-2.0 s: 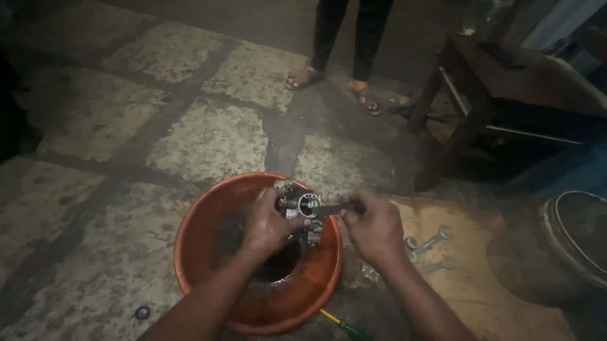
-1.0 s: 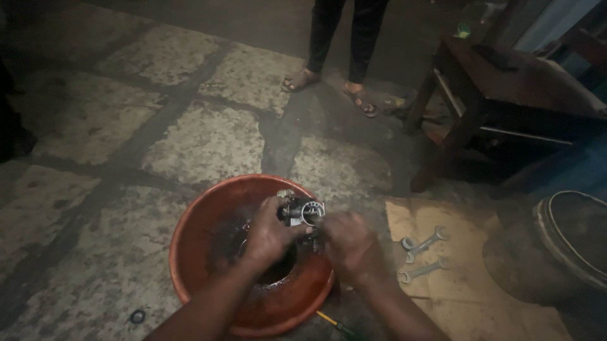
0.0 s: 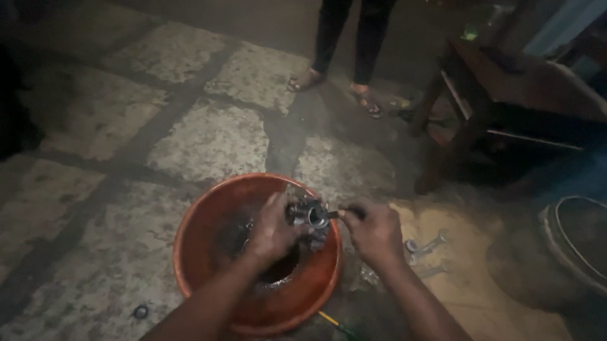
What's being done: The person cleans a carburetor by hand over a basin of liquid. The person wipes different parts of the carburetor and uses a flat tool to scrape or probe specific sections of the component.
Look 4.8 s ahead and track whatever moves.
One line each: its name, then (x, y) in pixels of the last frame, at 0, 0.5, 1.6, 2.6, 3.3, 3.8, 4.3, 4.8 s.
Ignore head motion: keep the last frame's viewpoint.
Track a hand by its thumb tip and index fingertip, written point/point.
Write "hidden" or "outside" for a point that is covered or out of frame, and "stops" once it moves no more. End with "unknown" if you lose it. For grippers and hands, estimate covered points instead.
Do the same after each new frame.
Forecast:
metal carburetor: (311, 221) (301, 206) stops
flat metal scraper blade: (338, 214) (326, 222) (328, 222) (344, 207) (318, 221) (325, 216) (316, 220) (319, 220)
left hand: (309, 229)/(298, 202) (304, 226)/(298, 200) (304, 220)/(284, 198) (297, 212)/(282, 197) (287, 206)/(278, 201) (288, 207)/(282, 205) (291, 206)/(278, 200) (289, 203)/(282, 203)
right hand: (342, 216)/(345, 214) (342, 223)/(340, 222) (332, 228)/(344, 229) (351, 213)/(349, 211) (325, 229)/(324, 215) stops

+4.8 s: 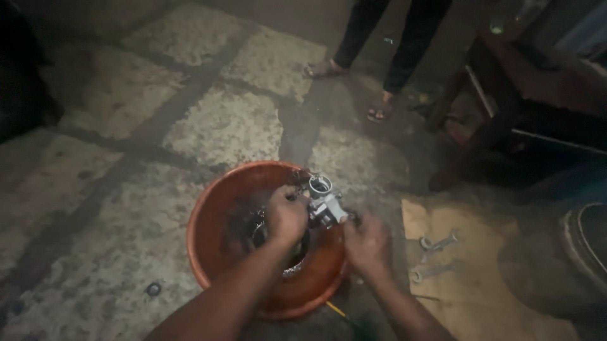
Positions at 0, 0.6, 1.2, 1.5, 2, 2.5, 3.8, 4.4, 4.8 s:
metal carburetor: (319, 200) (319, 204) (314, 199) (311, 201) (339, 217) (343, 218) (319, 227) (330, 216) (318, 213)
flat metal scraper blade: (339, 212) (335, 215) (334, 208) (341, 203) (371, 204) (377, 203) (362, 209) (378, 218) (363, 206)
left hand: (309, 194)/(301, 193) (305, 197)/(305, 200) (303, 201)/(297, 197) (297, 197)/(298, 200) (315, 204)/(322, 215) (325, 200)/(310, 221) (303, 198)/(297, 209) (298, 206)/(299, 200) (299, 198)/(287, 200)
right hand: (341, 222)/(343, 211) (337, 223)/(339, 206) (339, 224)/(339, 208) (350, 214)/(351, 203) (373, 215)/(370, 210) (383, 216)/(371, 216) (343, 217)/(362, 205) (360, 211)/(351, 212) (358, 207)/(362, 211)

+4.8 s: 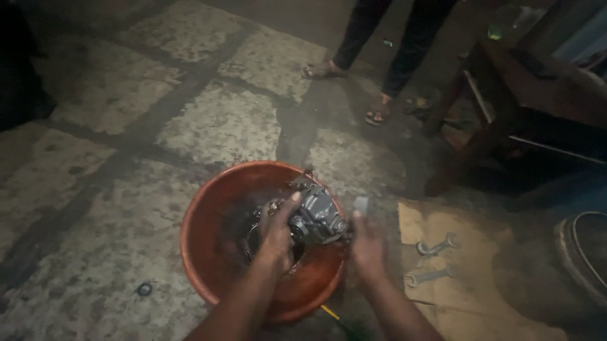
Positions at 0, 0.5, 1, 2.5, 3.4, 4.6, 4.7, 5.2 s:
flat metal scraper blade: (360, 207) (327, 210) (318, 223) (325, 223) (321, 226) hidden hidden (326, 220)
left hand: (297, 198)/(284, 200) (291, 196)/(277, 199) (291, 197)/(294, 202) (295, 196)/(302, 205) (286, 195)/(283, 198) (296, 199)/(295, 206) stops
right hand: (356, 209)/(359, 212) (337, 225)/(335, 205) (333, 236)/(326, 220) (331, 231)/(325, 217) (333, 244)/(331, 228) (332, 223)/(331, 208) (329, 226)/(334, 206) (333, 227)/(330, 212)

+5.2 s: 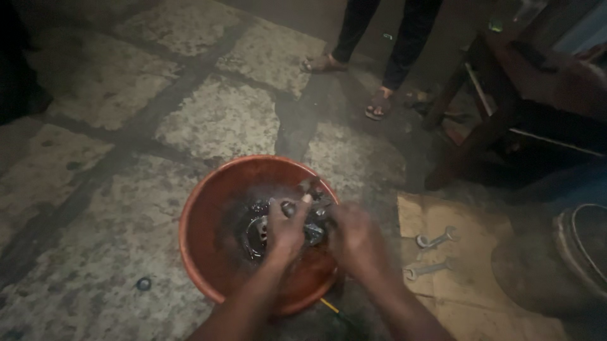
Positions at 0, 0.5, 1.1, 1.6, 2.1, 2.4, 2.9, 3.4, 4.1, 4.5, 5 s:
metal carburetor: (312, 218) (316, 213) (314, 219) (316, 221) (311, 214) (313, 214) (312, 214) (311, 215) (308, 217) (315, 209) (336, 207)
flat metal scraper blade: (328, 216) (326, 218) (327, 228) (335, 225) (318, 224) (320, 224) (317, 228) (321, 227) (318, 229) (364, 199) (368, 198)
left hand: (307, 198)/(295, 202) (301, 187)/(295, 188) (312, 195)/(301, 194) (314, 198)/(302, 196) (310, 190)/(300, 185) (311, 193)/(299, 189) (311, 191)/(299, 187) (308, 191)/(298, 187) (309, 192)/(298, 188) (290, 186)/(295, 187) (302, 188)/(316, 195)
right hand: (335, 223)/(332, 209) (343, 222)/(335, 218) (340, 236)/(324, 226) (350, 238)/(340, 237) (340, 236)/(326, 226) (335, 234)/(324, 226) (340, 242)/(324, 227) (340, 240)/(325, 227) (334, 239)/(323, 231) (372, 207)/(370, 203) (375, 209)/(371, 204)

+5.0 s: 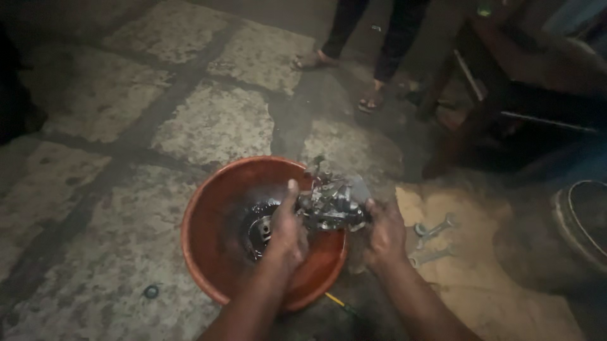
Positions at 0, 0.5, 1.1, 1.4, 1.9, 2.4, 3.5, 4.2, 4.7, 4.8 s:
metal carburetor: (330, 202) (325, 207) (301, 200) (284, 195) (286, 201) stops
flat metal scraper blade: (361, 191) (358, 185) (354, 184) (324, 195) (318, 201) (313, 209) (309, 214) (307, 216) (306, 213) (302, 221)
left hand: (295, 186)/(310, 192) (297, 198)/(318, 193) (285, 202)/(301, 192) (271, 194)/(287, 187) (268, 192)/(285, 186) (266, 189)/(281, 183) (272, 184)/(279, 185) (270, 183)/(278, 185) (272, 186)/(285, 189) (271, 182)/(284, 187)
right hand: (369, 202)/(365, 197) (368, 197)/(368, 192) (367, 191)/(368, 183) (338, 204)/(332, 188) (331, 210)/(327, 192) (325, 218)/(320, 205) (325, 230)/(312, 208) (319, 226)/(311, 205) (312, 223)/(308, 199) (310, 233)/(305, 212)

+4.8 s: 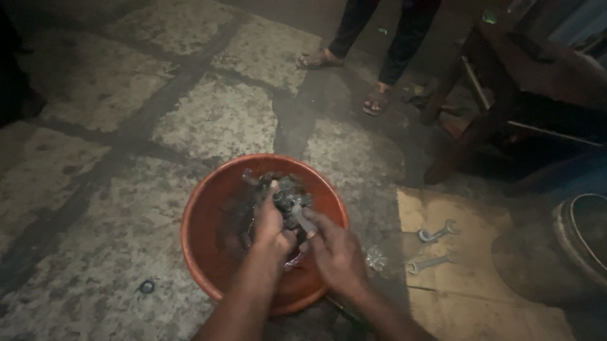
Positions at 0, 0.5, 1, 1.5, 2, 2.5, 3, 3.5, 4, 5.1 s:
metal carburetor: (287, 200) (296, 195) (289, 198) (289, 194) (297, 190) (339, 206) (338, 204) (323, 199) (297, 188) (310, 196)
flat metal scraper blade: (304, 220) (313, 213) (336, 201) (328, 204) (356, 209) (369, 205) (384, 199) (365, 199) (330, 206) (332, 211)
left hand: (274, 179)/(287, 185) (282, 182)/(289, 186) (272, 181)/(287, 183) (273, 180)/(289, 181) (275, 179)/(295, 174) (320, 198)/(327, 192) (321, 196)/(332, 207) (327, 198)/(324, 201) (285, 183)/(293, 180) (304, 191)/(311, 198)
right hand: (313, 233)/(307, 211) (321, 229)/(316, 206) (341, 211)/(339, 193) (331, 215)/(328, 193) (353, 219)/(350, 213) (371, 199)/(356, 205) (362, 198)/(367, 190) (347, 199)/(365, 189) (339, 213)/(340, 207) (341, 219)/(340, 210)

